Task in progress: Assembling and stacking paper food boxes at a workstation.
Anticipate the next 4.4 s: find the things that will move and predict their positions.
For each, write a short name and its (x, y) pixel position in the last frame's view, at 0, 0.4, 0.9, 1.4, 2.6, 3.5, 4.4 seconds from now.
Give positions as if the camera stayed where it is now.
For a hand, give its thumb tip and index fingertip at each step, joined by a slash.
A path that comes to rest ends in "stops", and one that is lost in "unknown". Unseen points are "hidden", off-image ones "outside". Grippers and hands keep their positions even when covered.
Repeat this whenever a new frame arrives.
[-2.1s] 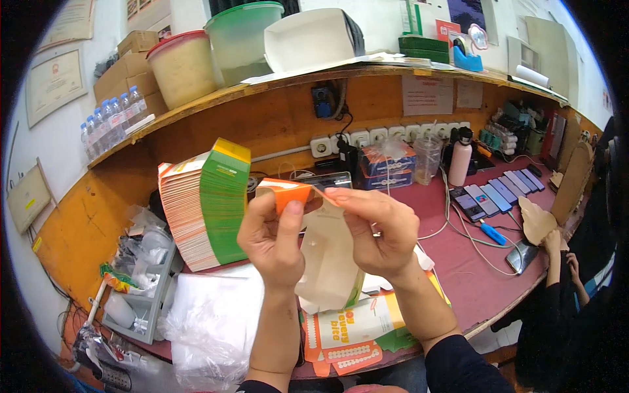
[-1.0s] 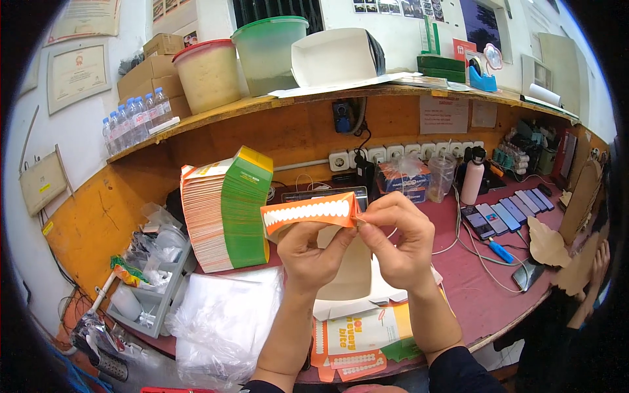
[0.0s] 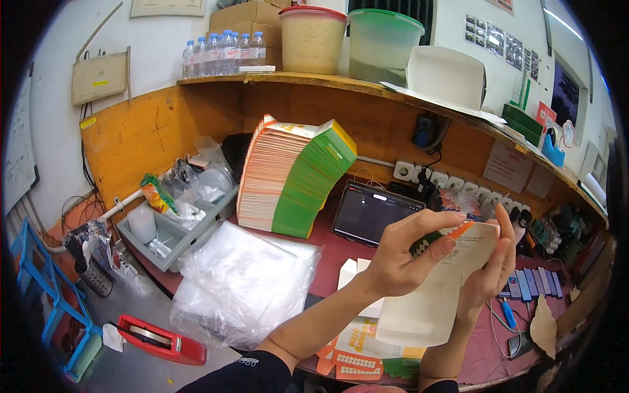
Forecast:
orange, green and white paper food box: (432, 285) (419, 289) (416, 285) (410, 293) (411, 225) (332, 130) (320, 137)
left hand: (449, 243)/(455, 213) (431, 246)/(445, 220) (437, 248)/(450, 214) (439, 239)/(432, 228) (381, 185)/(413, 180) (299, 157)/(298, 147) (276, 158)/(283, 147)
right hand: (503, 242)/(501, 215) (477, 252)/(482, 237) (481, 248)/(483, 230) (469, 247)/(472, 235) (387, 272)/(390, 246) (338, 118)/(328, 115) (354, 246)/(356, 202)

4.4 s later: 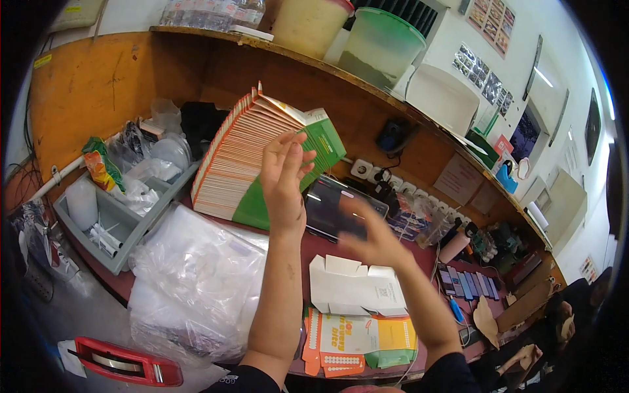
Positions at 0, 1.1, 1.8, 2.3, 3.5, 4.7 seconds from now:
orange, green and white paper food box: (356, 288) (366, 285) (410, 258) (461, 228) (410, 259) (380, 223)
left hand: (287, 144)/(289, 131) (361, 182)/(356, 151) (416, 264)/(413, 238) (430, 263)/(442, 255) (439, 290)/(446, 271) (432, 271)/(439, 253)
right hand: (341, 245)/(343, 200) (347, 311)/(347, 310) (431, 263)/(432, 256) (467, 256)/(474, 249) (469, 262)/(473, 257) (454, 262)/(457, 255)

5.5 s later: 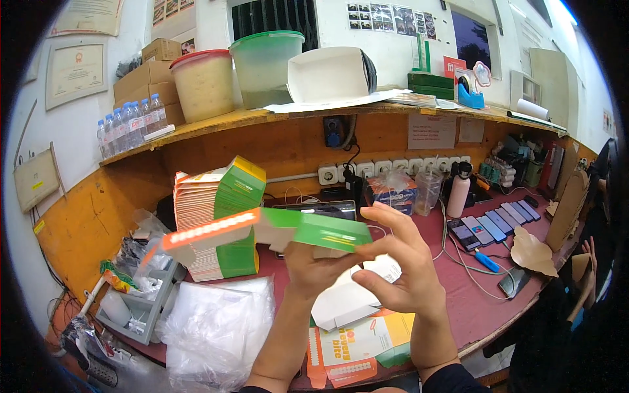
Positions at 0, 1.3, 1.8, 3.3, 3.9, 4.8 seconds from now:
orange, green and white paper food box: (275, 232) (309, 271) (309, 270) (384, 261) (338, 212) (353, 270)
left hand: (368, 253)/(351, 232) (321, 268)/(312, 258) (315, 260)/(303, 247) (371, 263)/(383, 262) (370, 246)/(365, 236) (373, 255)/(359, 237)
right hand: (357, 267)/(358, 247) (369, 240)/(372, 228) (369, 242)/(370, 234) (410, 242)/(413, 217) (383, 219)/(381, 217) (380, 238)/(376, 225)

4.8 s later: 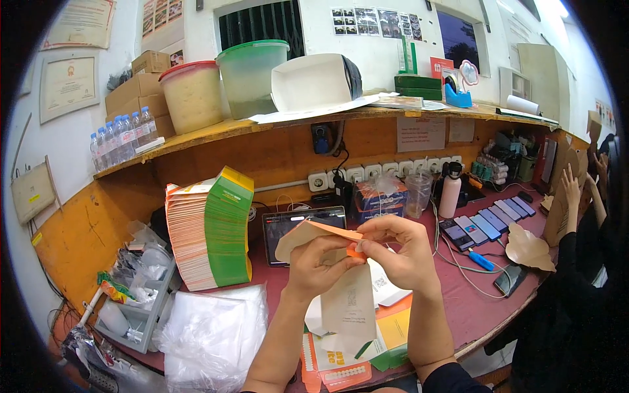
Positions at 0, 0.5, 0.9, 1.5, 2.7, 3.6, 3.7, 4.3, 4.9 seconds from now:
orange, green and white paper food box: (339, 275) (327, 282) (322, 259) (324, 259) (299, 211) (392, 195) (388, 192) (309, 231) (363, 231)
left hand: (360, 260)/(344, 242) (359, 260)/(345, 242) (364, 257)/(349, 230) (328, 236)/(324, 236) (290, 248)/(278, 208) (366, 271)/(378, 246) (355, 262)/(361, 241) (324, 242)/(325, 235) (359, 251)/(358, 240)
right hand: (364, 244)/(360, 230) (357, 259)/(352, 251) (361, 237)/(352, 224) (353, 236)/(349, 224) (313, 262)/(316, 208) (438, 201)/(428, 184) (420, 197)/(421, 181) (354, 270)/(357, 196) (354, 234)/(358, 222)

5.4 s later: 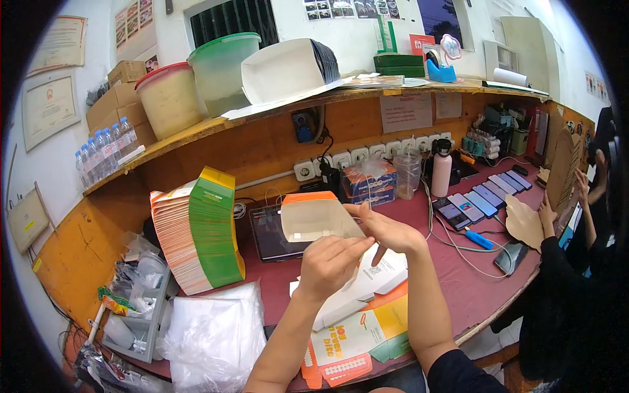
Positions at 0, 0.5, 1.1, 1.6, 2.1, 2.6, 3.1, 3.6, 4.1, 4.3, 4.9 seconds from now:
orange, green and white paper food box: (322, 221) (301, 224) (279, 251) (273, 252) (236, 257) (269, 234) (291, 241) (295, 254) (336, 245) (336, 282) (320, 270)
left hand: (360, 251)/(368, 242) (356, 244)/(358, 237) (340, 242)/(331, 221) (335, 237)/(324, 224) (297, 250)/(279, 235) (298, 230)/(282, 214) (314, 233)/(309, 225) (306, 235)/(297, 216) (314, 269)/(287, 229) (276, 239)/(274, 208) (293, 245)/(282, 222)
right hand: (357, 203)/(345, 203) (362, 211)/(352, 198) (346, 218)/(338, 206) (339, 232)/(329, 217) (318, 262)/(294, 251) (319, 236)/(310, 218) (324, 239)/(321, 228) (320, 246)/(310, 228) (354, 213)/(373, 166) (337, 237)/(342, 195) (335, 242)/(326, 213)

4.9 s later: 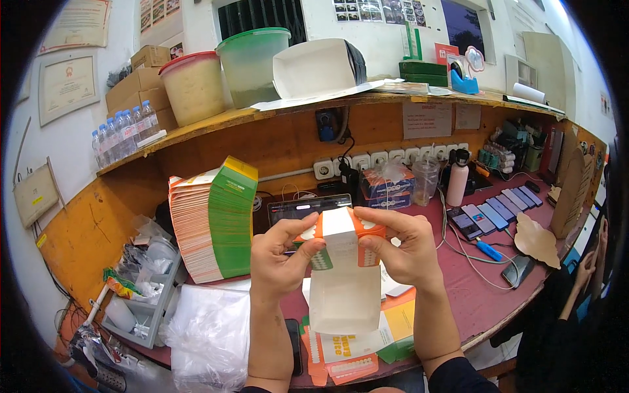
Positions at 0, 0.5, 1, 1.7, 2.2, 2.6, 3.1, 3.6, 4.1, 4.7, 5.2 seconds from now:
orange, green and white paper food box: (342, 265) (336, 275) (314, 231) (298, 196) (228, 169) (214, 182) (220, 173) stops
orange, green and white paper food box: (391, 283) (391, 283) (391, 283) (391, 283) (391, 283) (391, 283) (347, 288) (375, 280) (370, 271) (364, 248) (362, 255)
left hand: (320, 238)/(311, 215) (327, 237)/(321, 232) (217, 221)/(237, 198) (266, 205)/(280, 181) (230, 204)/(235, 187) (225, 208)/(231, 193) (329, 239)/(323, 206) (351, 311)/(351, 302) (329, 277)/(332, 275) (367, 306)/(368, 275) (361, 306)/(370, 291)
right hand: (361, 239)/(356, 209) (359, 246)/(360, 235) (361, 240)/(337, 208) (311, 235)/(293, 216) (236, 166)/(225, 166) (214, 192)/(211, 163) (378, 282)/(377, 258) (383, 301)/(380, 284) (368, 288)/(377, 283) (372, 276)/(372, 263) (375, 274)/(371, 268)

